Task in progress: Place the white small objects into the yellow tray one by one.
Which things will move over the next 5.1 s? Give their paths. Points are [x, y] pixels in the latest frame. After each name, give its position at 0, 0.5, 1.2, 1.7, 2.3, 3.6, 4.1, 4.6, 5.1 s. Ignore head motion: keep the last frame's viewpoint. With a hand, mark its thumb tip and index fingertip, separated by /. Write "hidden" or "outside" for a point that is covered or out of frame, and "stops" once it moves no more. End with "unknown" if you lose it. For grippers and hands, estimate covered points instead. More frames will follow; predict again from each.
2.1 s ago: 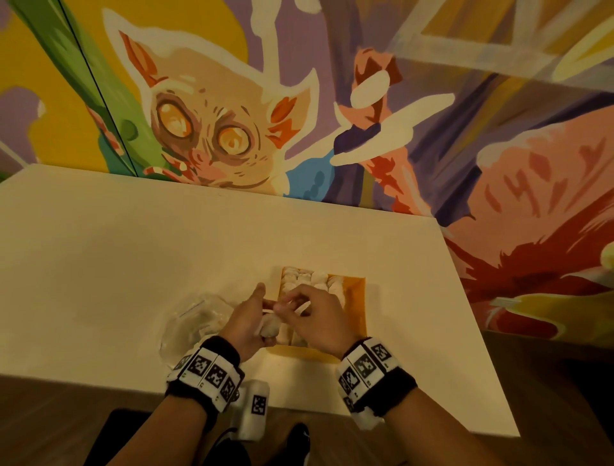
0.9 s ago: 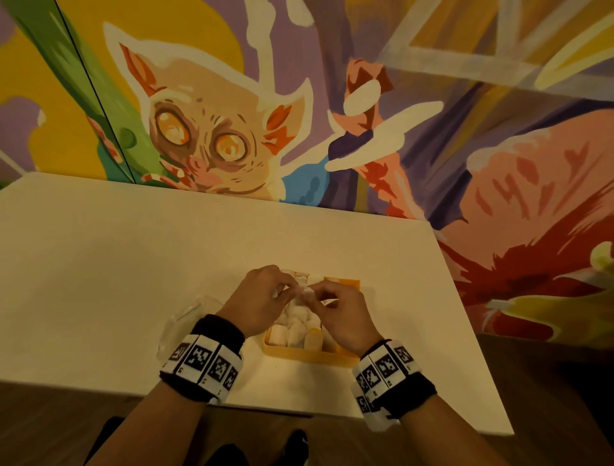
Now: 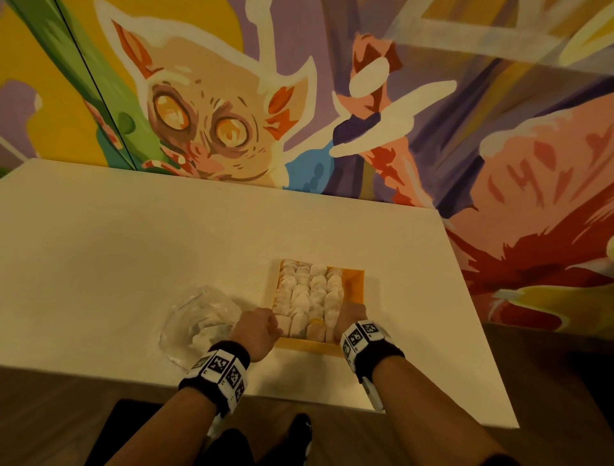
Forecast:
clear plastic bag: [200, 325] [200, 325] [200, 325] [200, 325] [200, 325] [200, 325] [200, 325] [187, 334] [192, 337]
white tea bag: hidden hidden [270, 314] [290, 292] [306, 293] hidden hidden [332, 332] [332, 332]
left hand: [281, 325]/[275, 323] [283, 310]/[279, 315] [279, 283]/[286, 288] [276, 283]/[278, 284] [302, 276]/[303, 277] [282, 328]/[281, 313] [209, 328]/[210, 315] [235, 339]/[220, 314] [225, 334]/[224, 322]

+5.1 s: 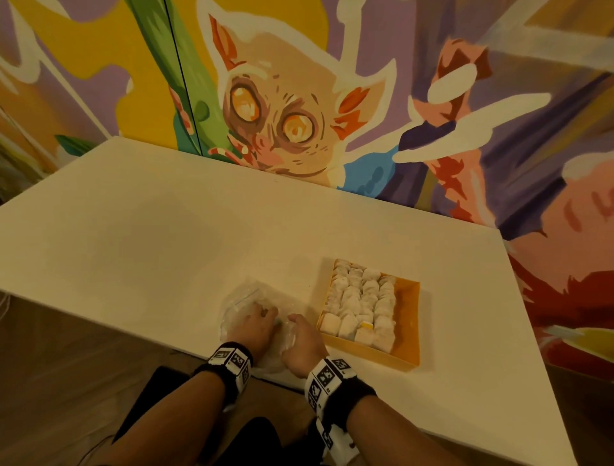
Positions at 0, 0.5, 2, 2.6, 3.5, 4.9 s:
clear plastic bag: [263, 322] [266, 329] [262, 333] [264, 330] [285, 310] [285, 310]
bunch of white tea bags: hidden [246, 306] [247, 315] [269, 319] [300, 296] [349, 285]
left hand: [275, 323]/[273, 311] [256, 299]/[255, 307] [254, 323]/[257, 312] [280, 321]/[272, 328] [301, 277]/[312, 282] [372, 286]/[372, 276]
right hand: [284, 351]/[290, 314] [280, 345]/[289, 317] [283, 356]/[291, 321] [284, 357]/[290, 324] [319, 290]/[321, 282] [375, 284]/[376, 282]

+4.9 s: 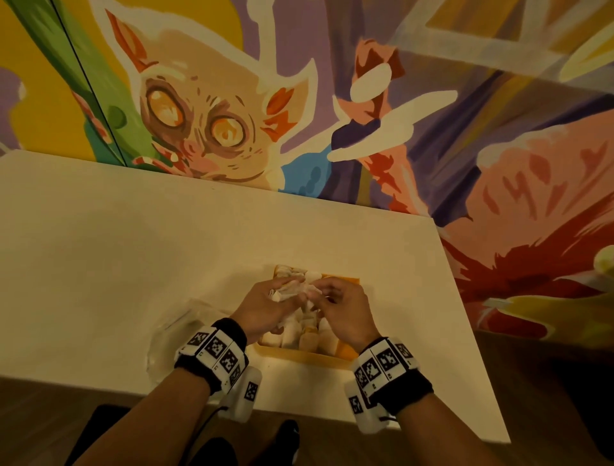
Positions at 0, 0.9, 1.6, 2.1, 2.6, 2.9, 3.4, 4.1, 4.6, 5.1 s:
bunch of white tea bags: [282, 293] [271, 314] [274, 310] [280, 311] [275, 314] [278, 301] [275, 286] [266, 304] [263, 307] [260, 302]
white tea bag: [309, 289] [347, 287] stops
white tea bag: hidden hidden hidden hidden [297, 294] [306, 299] [307, 288] [340, 285] [344, 295] [345, 301]
left hand: [305, 291]/[306, 280] [291, 311]/[288, 313] [294, 307]/[296, 309] [301, 307]/[302, 305] [294, 310]/[293, 308] [307, 296]/[307, 291] [298, 280]/[302, 281] [287, 301]/[288, 305] [284, 302]/[285, 307] [281, 292]/[286, 301]
right hand: [308, 289]/[308, 287] [347, 284]/[348, 281] [353, 276]/[350, 271] [293, 308]/[291, 297] [312, 288]/[309, 285] [309, 291]/[303, 286] [307, 292]/[310, 289] [340, 281]/[340, 280] [347, 287]/[346, 286] [346, 286]/[343, 282]

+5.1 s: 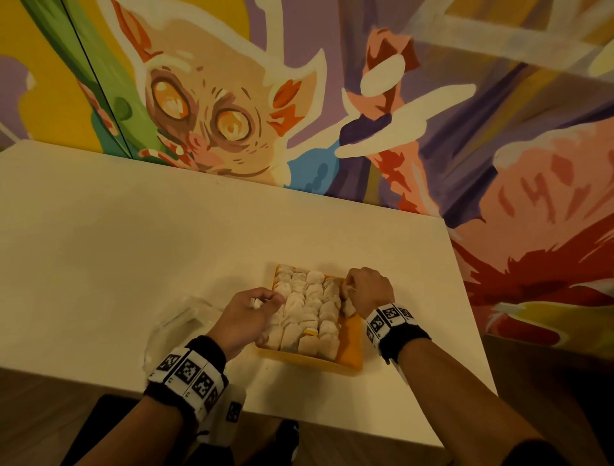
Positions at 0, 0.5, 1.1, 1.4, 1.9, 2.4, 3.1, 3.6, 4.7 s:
bunch of white tea bags: [258, 304] [266, 321] [268, 303] [273, 298] [260, 325] [259, 323] [258, 321] [267, 326] [273, 305]
white tea bag: hidden hidden [305, 298] [303, 297] [347, 301] [346, 302] [347, 302] [348, 302] hidden
left hand: [281, 294]/[285, 304] [273, 280]/[289, 301] [297, 299]/[297, 301] [301, 291]/[302, 297] [279, 325]/[280, 326] [278, 323]/[280, 325] [279, 322]/[279, 322] [263, 281]/[289, 305] [299, 297]/[300, 300]
right hand: [349, 289]/[346, 284] [272, 312]/[273, 300] [309, 283]/[314, 280] [306, 289]/[309, 279] [352, 293]/[351, 290] [349, 298]/[348, 288] [346, 304]/[357, 293] [274, 316]/[276, 306] [304, 296]/[303, 294]

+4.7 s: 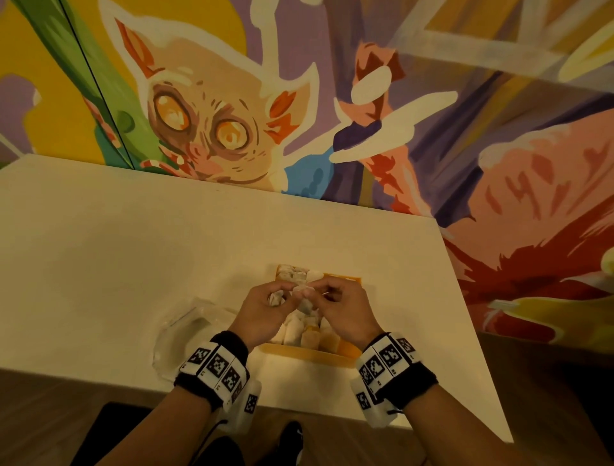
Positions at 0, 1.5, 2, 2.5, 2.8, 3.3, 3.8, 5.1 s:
bunch of white tea bags: [276, 299] [270, 314] [271, 307] [279, 308] [280, 309] [282, 307] hidden hidden
white tea bag: [303, 297] [345, 305] [346, 310] hidden hidden hidden hidden hidden
left hand: [300, 291]/[302, 293] [288, 313]/[289, 315] [290, 314]/[288, 295] [297, 322]/[304, 290] [300, 322]/[305, 304] [304, 314]/[308, 304] [289, 285]/[288, 293] [302, 281]/[304, 281]
right hand: [305, 289]/[304, 288] [344, 301]/[346, 302] [351, 299]/[345, 294] [285, 306]/[284, 296] [282, 306]/[283, 303] [289, 295]/[289, 290] [309, 287]/[314, 290] [306, 291]/[314, 288]

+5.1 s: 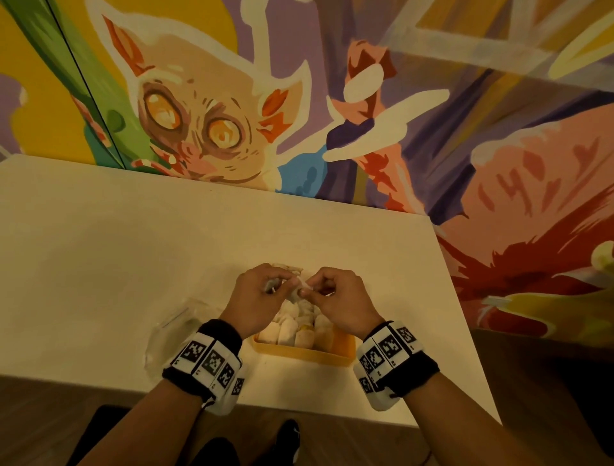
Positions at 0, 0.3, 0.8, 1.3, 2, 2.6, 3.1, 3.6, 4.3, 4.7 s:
white tea bag: [298, 289] [302, 290] [332, 288] [339, 311] [338, 318] hidden hidden hidden hidden hidden
white tea bag: hidden [275, 289] [267, 303] [262, 320] [263, 311] [275, 308] [299, 293] [297, 291] [296, 287] [299, 284]
left hand: [295, 281]/[297, 281] [295, 287]/[296, 287] [286, 303]/[285, 299] [280, 321]/[280, 320] [282, 316]/[284, 299] [294, 326]/[302, 288] [292, 288]/[294, 287] [293, 284]/[295, 283] [291, 275]/[293, 278] [294, 280]/[294, 279]
right hand: [299, 290]/[307, 287] [303, 287]/[310, 286] [333, 290]/[336, 285] [339, 307]/[336, 297] [340, 303]/[339, 292] [278, 309]/[279, 308] [308, 286]/[307, 289] [303, 280]/[301, 279] [303, 283]/[304, 286] [306, 276]/[309, 276]

